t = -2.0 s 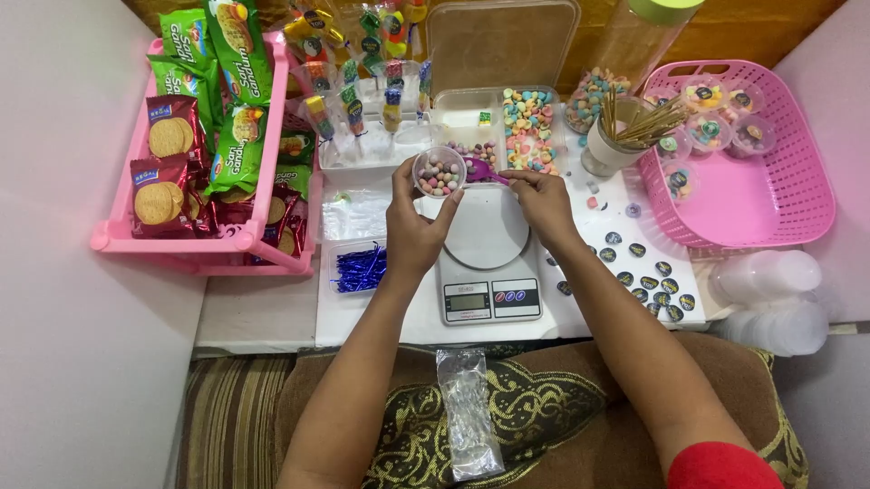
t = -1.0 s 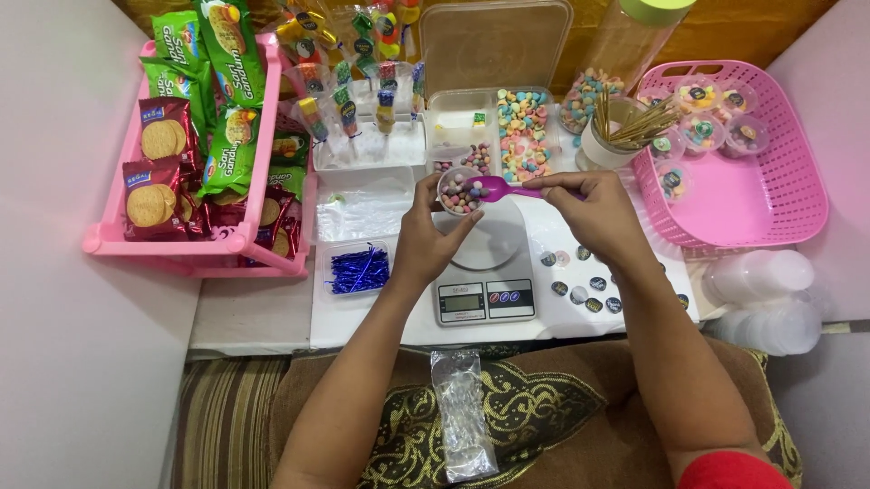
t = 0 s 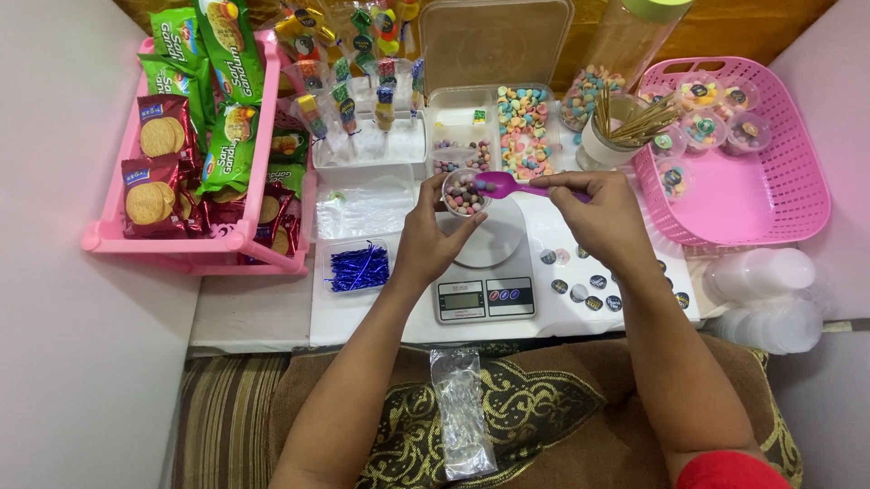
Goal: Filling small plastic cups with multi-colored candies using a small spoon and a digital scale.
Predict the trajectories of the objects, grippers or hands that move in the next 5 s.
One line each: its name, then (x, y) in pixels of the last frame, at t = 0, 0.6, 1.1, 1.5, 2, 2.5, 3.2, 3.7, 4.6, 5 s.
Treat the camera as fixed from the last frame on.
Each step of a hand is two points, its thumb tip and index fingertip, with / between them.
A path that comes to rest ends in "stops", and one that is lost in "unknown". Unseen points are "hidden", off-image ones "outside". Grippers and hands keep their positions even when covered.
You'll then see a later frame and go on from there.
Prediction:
clear lidded cup of round candies: (465, 193) (466, 194) (468, 195) (467, 193) (457, 182) (453, 182) (488, 208) (493, 213) (499, 242) (501, 246)
purple plastic spoon: (515, 187) (514, 189) (516, 187) (506, 195) (500, 159) (523, 127) (531, 133) stops
left hand: (484, 217)/(449, 178) (486, 218)/(451, 178) (486, 220)/(452, 179) (486, 218)/(452, 178) (475, 207)/(438, 169) (473, 206)/(434, 167) (501, 238)/(473, 186) (463, 193)/(475, 198) (486, 209)/(491, 238) (483, 212)/(493, 242)
right hand: (555, 200)/(533, 186) (555, 202)/(532, 188) (555, 200)/(532, 187) (552, 213)/(530, 196) (527, 182)/(512, 168) (526, 158)/(524, 139) (503, 211)/(505, 168) (489, 224)/(494, 186) (512, 205)/(502, 230) (498, 213)/(498, 231)

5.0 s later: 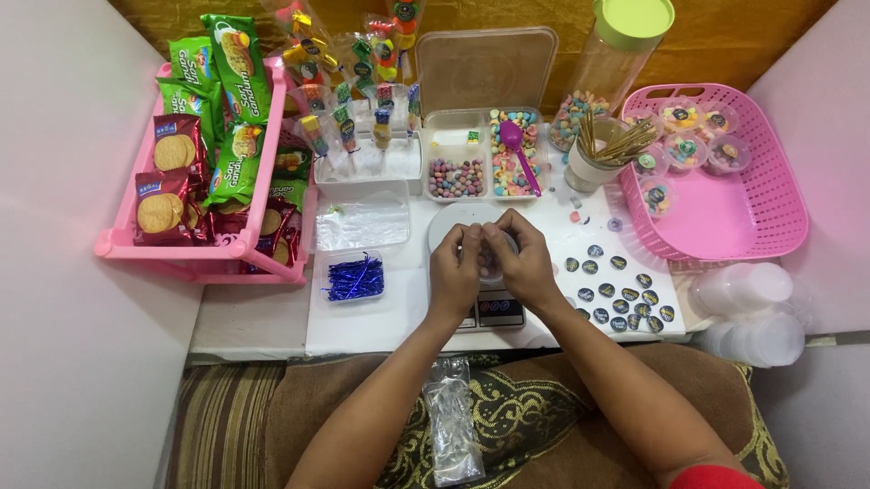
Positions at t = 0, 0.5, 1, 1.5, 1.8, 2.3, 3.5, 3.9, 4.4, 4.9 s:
clear lidded cup of round candies: (489, 257) (488, 258) (490, 261) (470, 252) (449, 241) (444, 239) (427, 204) (399, 191) (464, 227) (479, 233)
left hand: (472, 224)/(483, 253) (478, 224)/(479, 252) (480, 225)/(480, 253) (460, 215)/(461, 245) (441, 205)/(448, 234) (433, 204)/(442, 227) (400, 191)/(418, 201) (371, 184)/(391, 194) (443, 212)/(457, 225) (425, 209)/(405, 201)
right hand: (486, 225)/(487, 242) (501, 217)/(493, 245) (507, 218)/(491, 242) (490, 225)/(483, 230) (498, 302)/(509, 305) (497, 297)/(499, 297) (526, 239)/(531, 247) (543, 210)/(531, 207) (473, 258)/(478, 200) (470, 252)/(486, 198)

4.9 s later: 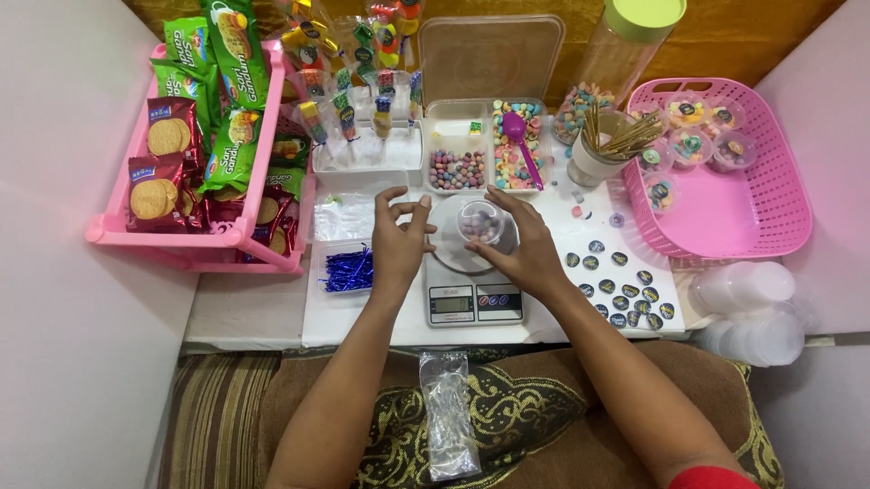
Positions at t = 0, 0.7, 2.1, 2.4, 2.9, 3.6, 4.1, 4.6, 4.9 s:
round black label sticker: (572, 259) (572, 259) (572, 259) (572, 259) (572, 259) (563, 256) (547, 231) (505, 225) (500, 234)
left hand: (426, 200)/(405, 192) (340, 178)/(339, 178) (350, 179)/(350, 178) (361, 181)/(357, 177) (386, 185)/(379, 179) (462, 219)/(458, 210) (493, 243)/(470, 205) (495, 257)/(492, 204) (500, 261)/(498, 211)
right hand: (470, 245)/(488, 190) (551, 242)/(554, 240) (501, 295)/(514, 295) (573, 252)/(572, 243) (572, 265)/(570, 247) (566, 266)/(562, 256) (550, 232)/(548, 227) (513, 223)/(503, 214) (507, 232)/(499, 209)

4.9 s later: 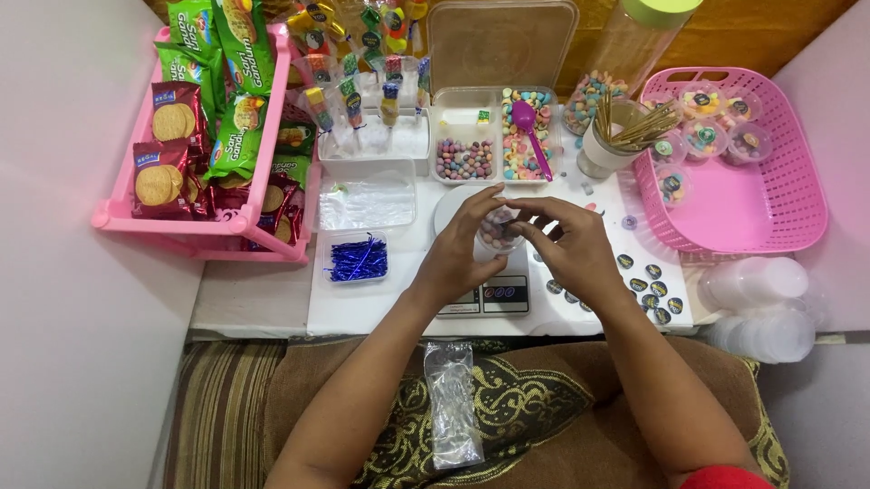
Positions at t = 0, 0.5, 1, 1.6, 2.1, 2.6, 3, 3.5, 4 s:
left hand: (508, 253)/(507, 202) (509, 256)/(512, 206) (510, 256)/(514, 208) (505, 254)/(506, 202) (512, 250)/(495, 183) (494, 225)/(497, 191) (495, 225)/(498, 196) stops
right hand: (516, 223)/(508, 200) (517, 232)/(508, 219) (519, 232)/(512, 217) (515, 233)/(517, 180) (508, 229)/(505, 193) (507, 230)/(504, 192) (505, 236)/(503, 197) (506, 230)/(504, 196) (505, 238)/(505, 201)

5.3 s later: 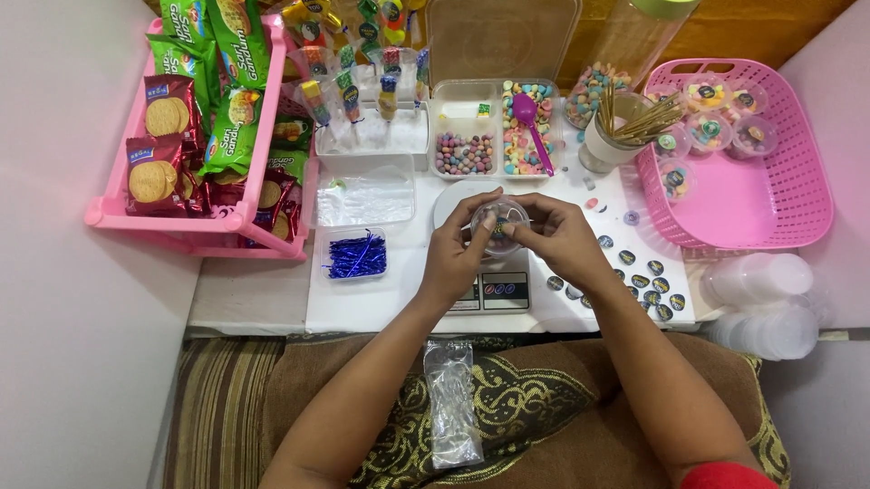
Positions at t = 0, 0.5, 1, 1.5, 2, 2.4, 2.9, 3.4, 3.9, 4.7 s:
clear lidded cup of round candies: (500, 225) (499, 226) (494, 223) (601, 155) (729, 176) (715, 171) stops
round black label sticker: (500, 225) (501, 223) (494, 221) (600, 158) (730, 175) (717, 170) stops
empty clear cup with hinged lid: (788, 276) (788, 276) (788, 276) (788, 276) (788, 276) (788, 276) (797, 279) (806, 283) (812, 282) (500, 224)
left hand: (488, 219)/(497, 198) (494, 224)/(496, 194) (479, 210)/(488, 192) (474, 205)/(484, 178) (485, 214)/(495, 192) (486, 215)/(495, 194) (486, 214)/(498, 197) (493, 220)/(505, 206) (494, 220)/(507, 209) (491, 238)/(486, 182)
right hand: (506, 229)/(501, 199) (505, 227)/(500, 194) (501, 230)/(500, 191) (561, 184)/(659, 114) (697, 180)/(772, 156) (737, 178)/(771, 165) (785, 223)/(816, 194) (756, 273)/(806, 243) (777, 271)/(816, 243) (473, 235)/(526, 225)

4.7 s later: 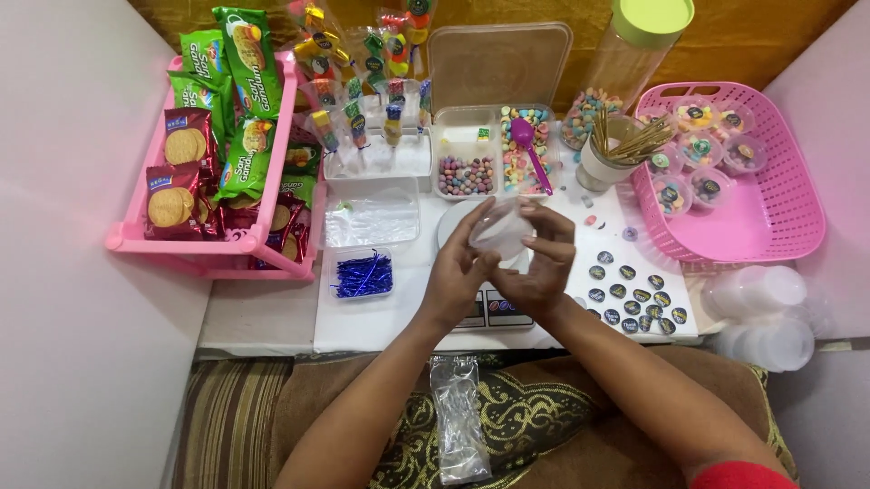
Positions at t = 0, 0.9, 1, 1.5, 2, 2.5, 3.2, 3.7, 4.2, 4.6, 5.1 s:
purple plastic spoon: (530, 149) (527, 145) (527, 145) (528, 149) (527, 139) (526, 141) (543, 171) (541, 180) (553, 138) (538, 158) (536, 179)
empty clear cup with hinged lid: (504, 238) (480, 213) stops
left hand: (495, 253)/(488, 200) (498, 231)/(462, 188) (500, 229)/(462, 187) (501, 230)/(465, 188) (503, 237)/(468, 188) (490, 230)/(451, 180) (491, 229)/(453, 181) stops
right hand: (477, 250)/(528, 240) (534, 178)/(530, 168) (535, 176)/(532, 165) (541, 171)/(541, 163) (545, 158)/(542, 151) (546, 168)/(530, 149) (578, 193)/(553, 179) (572, 206)/(547, 187) (569, 174)/(559, 146) (564, 195)/(547, 167) (562, 213)/(543, 188)

